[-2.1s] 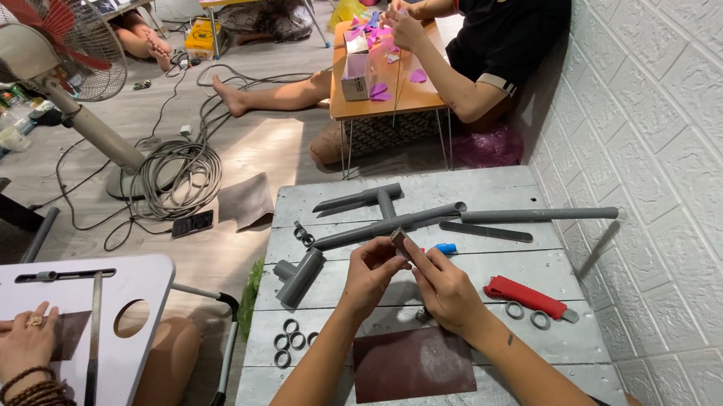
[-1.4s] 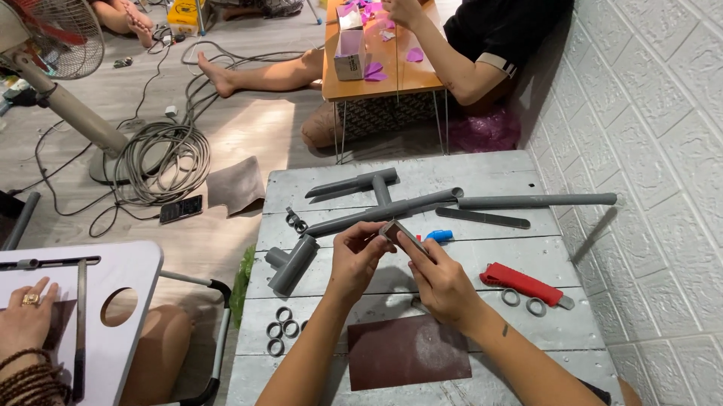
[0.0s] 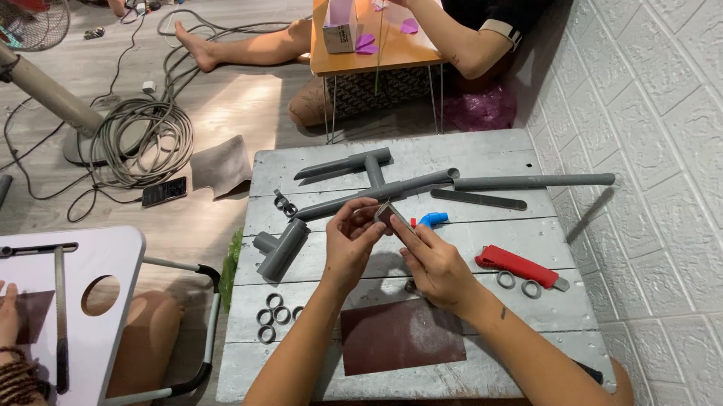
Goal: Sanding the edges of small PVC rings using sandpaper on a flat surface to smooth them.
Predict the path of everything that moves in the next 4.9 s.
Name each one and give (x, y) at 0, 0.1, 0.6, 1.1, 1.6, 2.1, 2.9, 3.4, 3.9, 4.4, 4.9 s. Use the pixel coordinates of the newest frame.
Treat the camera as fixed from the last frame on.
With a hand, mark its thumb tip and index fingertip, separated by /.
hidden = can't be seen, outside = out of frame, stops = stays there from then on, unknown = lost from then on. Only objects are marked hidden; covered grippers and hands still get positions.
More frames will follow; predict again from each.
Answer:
small gray PVC ring: (380, 217) (389, 223) (385, 218) (391, 223) (392, 216) (401, 223) (405, 233) hidden hidden hidden hidden
folded brown sandpaper piece: (392, 217) (392, 216) (414, 216) (414, 224) (398, 218) (400, 214) (403, 220) (391, 213) (389, 213) (384, 220) (383, 222)
left hand: (386, 224)/(378, 203) (401, 237)/(393, 213) (382, 223)/(381, 200) (388, 230)/(385, 209) (396, 227)/(387, 204) (408, 230)/(400, 210) (410, 239)/(404, 221) (402, 234)/(399, 222) (402, 234)/(399, 224) (404, 232)/(400, 233) (394, 227)/(394, 227)
right hand: (404, 248)/(390, 214) (405, 246)/(391, 213) (412, 234)/(421, 204) (405, 235)/(413, 225) (411, 235)/(400, 206) (413, 240)/(401, 203) (416, 246)/(401, 203) (413, 247)/(396, 209) (414, 248)/(395, 213) (409, 253)/(389, 226) (409, 253)/(386, 228)

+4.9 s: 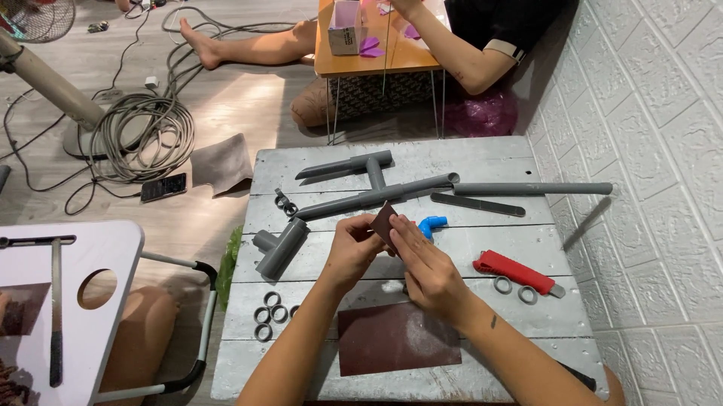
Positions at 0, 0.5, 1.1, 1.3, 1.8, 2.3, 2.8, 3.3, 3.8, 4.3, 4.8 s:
small gray PVC ring: hidden hidden (387, 219) (386, 215) (399, 230) (396, 225) (397, 224) (402, 229) (386, 218) (388, 219) (395, 223)
folded brown sandpaper piece: (384, 223) (387, 218) (403, 231) (399, 229) (391, 211) (396, 216) (396, 215) (402, 223) (408, 227) (407, 233) (409, 226)
left hand: (394, 229)/(394, 229) (397, 230)/(394, 218) (392, 227)/(386, 207) (393, 224)/(386, 203) (401, 239)/(397, 221) (399, 236)/(394, 222) (401, 228)/(396, 217) (400, 229)/(401, 222) (390, 225)/(383, 210) (391, 225)/(385, 209) (396, 234)/(393, 213)
right hand: (409, 255)/(387, 229) (406, 253)/(390, 224) (406, 248)/(397, 212) (403, 250)/(396, 212) (408, 249)/(398, 210) (410, 248)/(398, 209) (415, 240)/(399, 209) (411, 234)/(397, 219) (412, 236)/(403, 230) (406, 243)/(396, 216) (410, 238)/(398, 209)

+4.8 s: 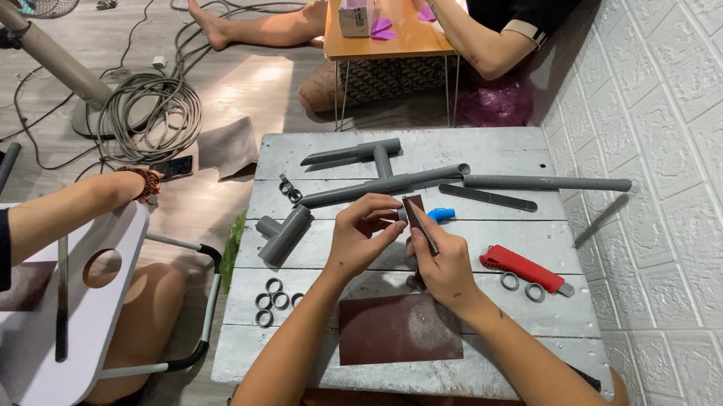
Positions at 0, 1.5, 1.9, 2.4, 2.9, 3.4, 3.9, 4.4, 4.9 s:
small gray PVC ring: (402, 214) (438, 348) (457, 360) (399, 208) (393, 204) (400, 208) (397, 207) (404, 215) (411, 218)
left hand: (403, 225)/(400, 204) (412, 347)/(432, 326) (431, 364)/(450, 340) (409, 223)/(393, 200) (401, 213)/(388, 196) (404, 215)/(398, 200) (399, 221)/(397, 200) (405, 228)/(404, 210) (410, 231)/(409, 212)

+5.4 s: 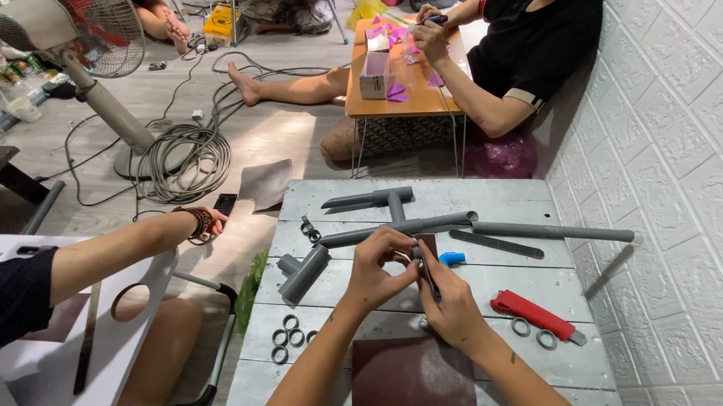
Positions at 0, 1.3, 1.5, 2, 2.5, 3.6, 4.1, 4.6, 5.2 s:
right hand: (422, 284)/(418, 242) (426, 281)/(415, 244) (424, 281)/(416, 244) (424, 282)/(409, 241) (431, 279)/(416, 237) (442, 264)/(435, 241) (434, 277)/(428, 245) (433, 277)/(426, 242) (431, 286)/(422, 246)

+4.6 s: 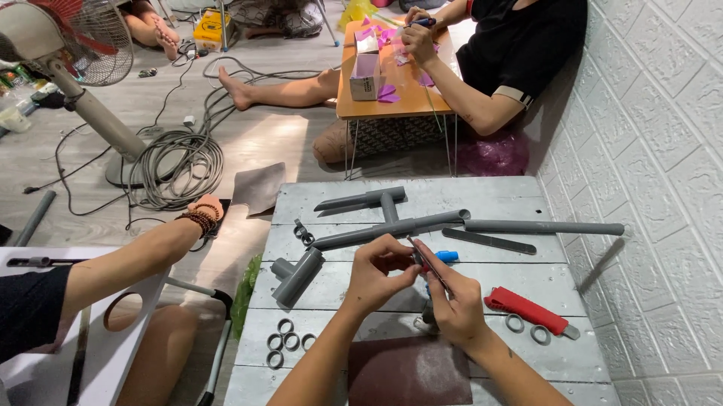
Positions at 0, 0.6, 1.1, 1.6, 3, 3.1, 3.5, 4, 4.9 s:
small gray PVC ring: (416, 257) (410, 256) (411, 257) (378, 256) (380, 247) (383, 246) (406, 242) (415, 246) (408, 241)
folded brown sandpaper piece: (427, 262) (421, 263) (415, 250) (423, 247) (416, 241) (423, 240) (423, 241) (419, 245) (416, 247)
left hand: (418, 273)/(413, 258) (414, 270)/(408, 257) (414, 270)/(410, 251) (378, 251)/(391, 262) (391, 244)/(389, 253) (386, 251)/(390, 251) (415, 251)/(408, 228) (417, 258)/(414, 240) (410, 254)/(407, 239)
right hand: (428, 277)/(420, 243) (425, 286)/(416, 246) (425, 274)/(413, 249) (434, 264)/(435, 231) (427, 262)/(421, 237) (435, 257)/(428, 240) (434, 259)/(426, 239) (426, 269)/(425, 237) (421, 279)/(419, 238)

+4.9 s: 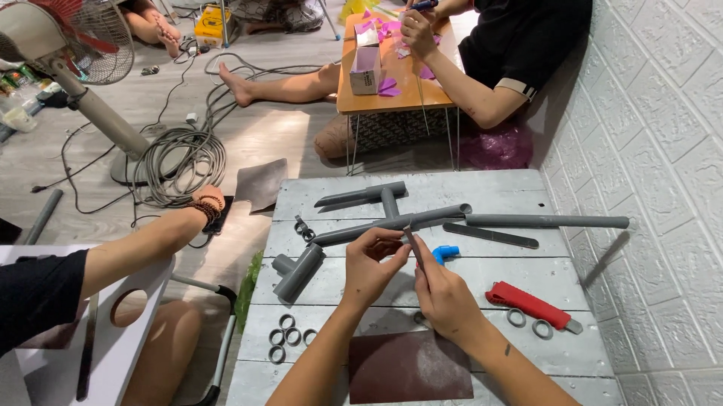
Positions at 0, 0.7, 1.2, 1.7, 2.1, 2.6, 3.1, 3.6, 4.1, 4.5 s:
small gray PVC ring: (406, 239) (417, 253) (409, 243) (415, 253) (412, 248) (409, 242) (402, 238) (410, 240) (401, 238) (408, 241)
left hand: (407, 252)/(404, 237) (419, 265)/(415, 254) (411, 256)/(406, 245) (419, 263)/(414, 243) (419, 258)/(411, 240) (413, 250)/(405, 237) (407, 245)/(394, 237) (415, 254)/(407, 243) (405, 250)/(399, 239) (411, 253)/(407, 239)

